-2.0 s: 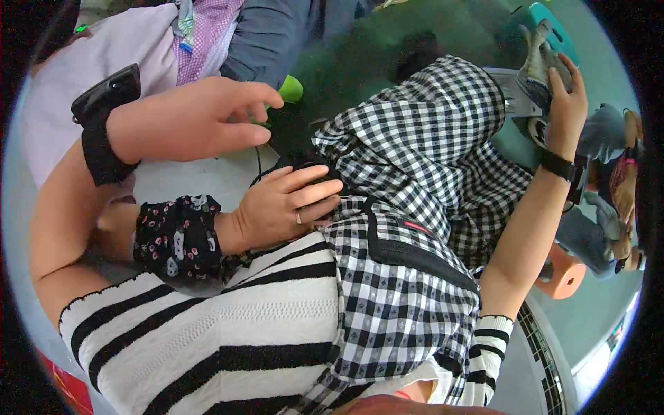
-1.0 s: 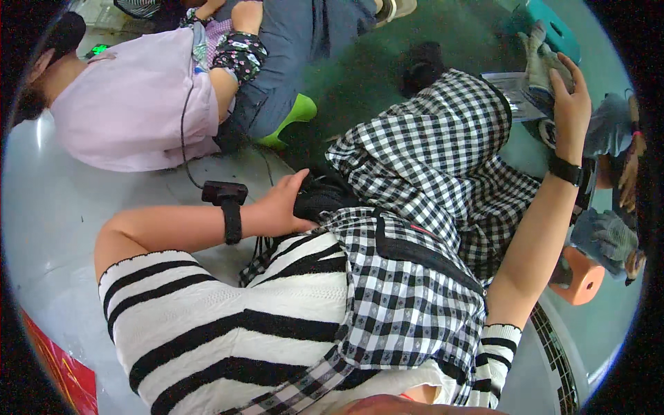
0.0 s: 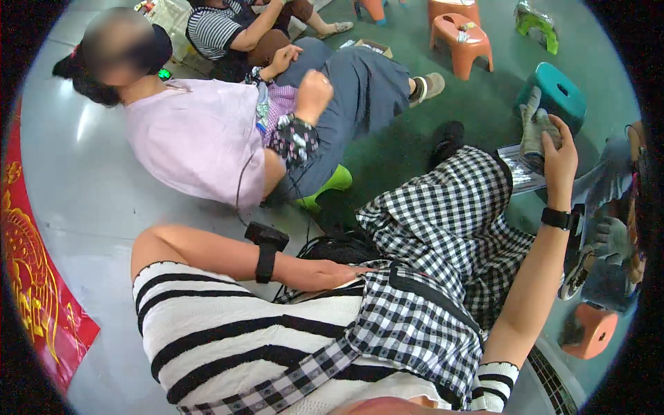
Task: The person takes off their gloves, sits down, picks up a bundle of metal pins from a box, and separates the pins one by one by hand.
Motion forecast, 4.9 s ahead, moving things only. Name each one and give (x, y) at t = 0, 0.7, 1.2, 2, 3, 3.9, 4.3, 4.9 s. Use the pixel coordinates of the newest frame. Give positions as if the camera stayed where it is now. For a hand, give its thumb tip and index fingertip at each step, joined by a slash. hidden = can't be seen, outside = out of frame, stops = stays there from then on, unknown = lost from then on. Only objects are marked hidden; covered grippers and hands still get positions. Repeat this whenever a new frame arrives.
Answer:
left hand: (356, 248)/(366, 237) (356, 277)/(363, 273) (364, 275)/(369, 273) (360, 270)/(366, 273) (362, 270)/(367, 271) (364, 270)/(369, 272) (362, 268)/(369, 270) (363, 269)/(372, 278)

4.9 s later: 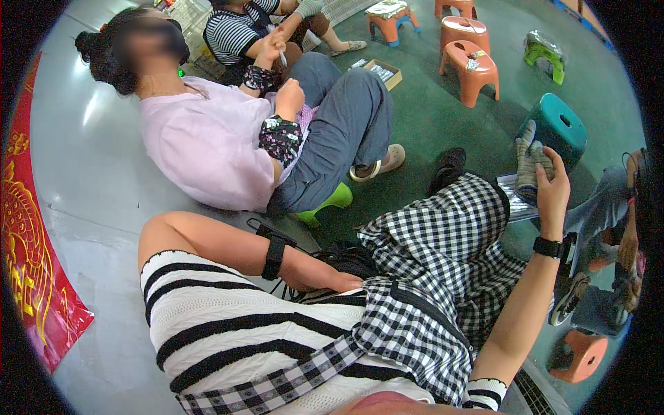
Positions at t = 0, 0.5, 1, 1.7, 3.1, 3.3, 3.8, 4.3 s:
pair of grey work gloves: (529, 164) (529, 166) (531, 166) (539, 185) (492, 246) (491, 249) (492, 252) (484, 258)
left hand: (363, 286)/(369, 296) (361, 291)/(365, 297) (366, 263)/(354, 276) (339, 208)/(333, 217) (372, 235)/(393, 223) (371, 236)/(391, 223) unknown
right hand: (540, 166)/(546, 149) (539, 167)/(545, 150) (542, 168)/(548, 151) (548, 189)/(556, 171) (494, 269)/(493, 251) (493, 270)/(492, 251) (495, 272)/(492, 254) (490, 276)/(488, 259)

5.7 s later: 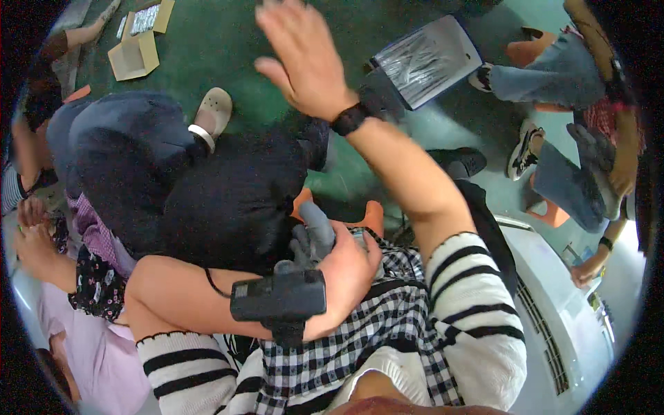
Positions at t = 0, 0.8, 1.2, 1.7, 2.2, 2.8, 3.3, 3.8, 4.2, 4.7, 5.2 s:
pair of grey work gloves: (316, 237) (301, 253) (320, 253) (316, 256) (335, 226) (390, 158) (415, 209) (380, 175) (379, 180) (381, 178) (374, 174)
left hand: (346, 253)/(356, 230) (338, 278)/(359, 254) (357, 278)/(379, 253) (346, 284)/(367, 261) (363, 262)/(366, 244) (353, 145)/(368, 127) (384, 224)/(390, 193) (269, 252)/(283, 220) (249, 244)/(265, 242) (264, 224)/(262, 234) (258, 215)/(240, 230)
right hand: (272, 80)/(272, 33) (394, 148)/(408, 125) (412, 169)/(435, 159) (494, 171)/(502, 182) (370, 202)/(373, 181) (426, 208)/(432, 181) (395, 252)/(431, 175) (405, 189)/(413, 170) (403, 188)/(409, 170) (404, 188)/(412, 169) (397, 183)/(404, 164)

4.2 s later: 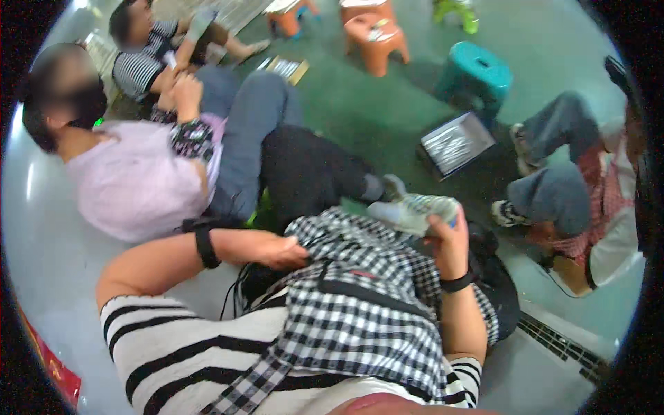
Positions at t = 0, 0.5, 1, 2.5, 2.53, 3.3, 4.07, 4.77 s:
pair of grey work gloves: (415, 213) (417, 204) (411, 206) (382, 205) (382, 205) (396, 204) stops
left hand: (298, 246)/(306, 263) (314, 236)/(305, 257) (312, 227)/(287, 244) (274, 190)/(294, 177) stops
right hand: (433, 216)/(438, 205) (434, 211)/(440, 199) (429, 212)/(433, 200) (401, 213)/(406, 201) (400, 213)/(405, 201) (405, 211)/(407, 197) (399, 214)/(403, 202) (400, 212)/(402, 200)

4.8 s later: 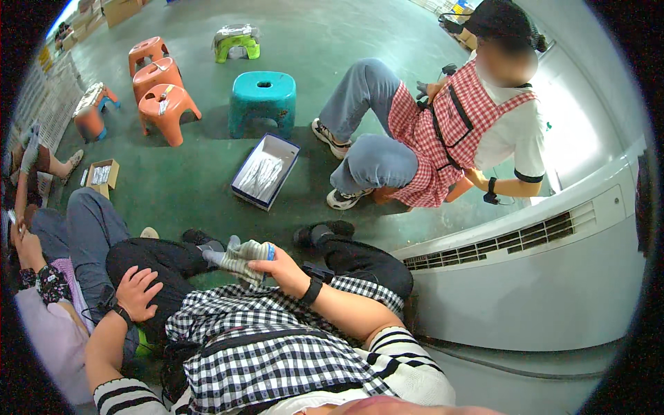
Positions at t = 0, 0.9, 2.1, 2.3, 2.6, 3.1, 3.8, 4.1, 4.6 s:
pair of grey work gloves: (241, 260) (242, 253) (248, 253) (248, 249) (252, 250) (258, 206) (216, 169) (228, 212) (266, 210)
right hand: (250, 264)/(247, 253) (251, 252)/(242, 240) (256, 252)/(248, 241) (257, 252)/(250, 240) (257, 251)/(250, 241) (289, 224)/(284, 211) (284, 195)/(281, 190) (302, 210)/(298, 208) (273, 215)/(272, 210)

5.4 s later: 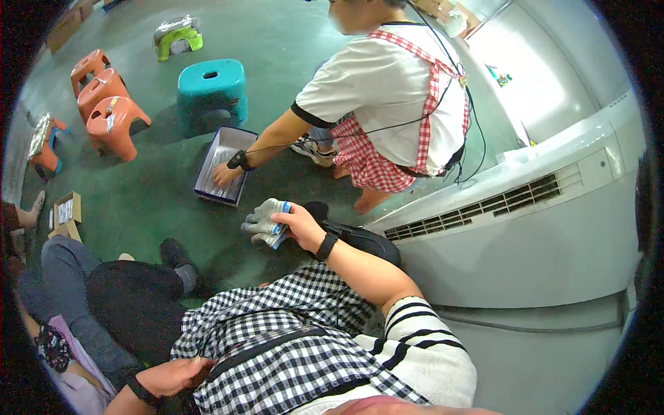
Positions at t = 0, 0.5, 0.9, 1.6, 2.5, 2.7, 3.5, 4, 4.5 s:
pair of grey work gloves: (267, 222) (267, 220) (243, 219) (193, 141) (149, 91) (149, 91) (149, 91) hidden hidden
blue shoebox of metal pins: (225, 165) (225, 165) (225, 165) (225, 165) (225, 165) (225, 165) (293, 105) (240, 198) (245, 206)
left hand: (204, 359)/(219, 367) (202, 355)/(216, 365) (141, 174)/(153, 169) (97, 128)/(100, 121) (114, 123)/(120, 117) (113, 116)/(120, 108) (126, 54)/(135, 48) (132, 113)/(139, 109) (123, 138)/(130, 133)
right hand: (272, 215)/(267, 210) (273, 214)/(266, 209) (285, 207)/(275, 200) (255, 134)/(254, 135) (220, 120)/(223, 124) (233, 135)/(236, 138) (311, 144)/(312, 148) (262, 186)/(262, 181) (240, 207)/(238, 202)

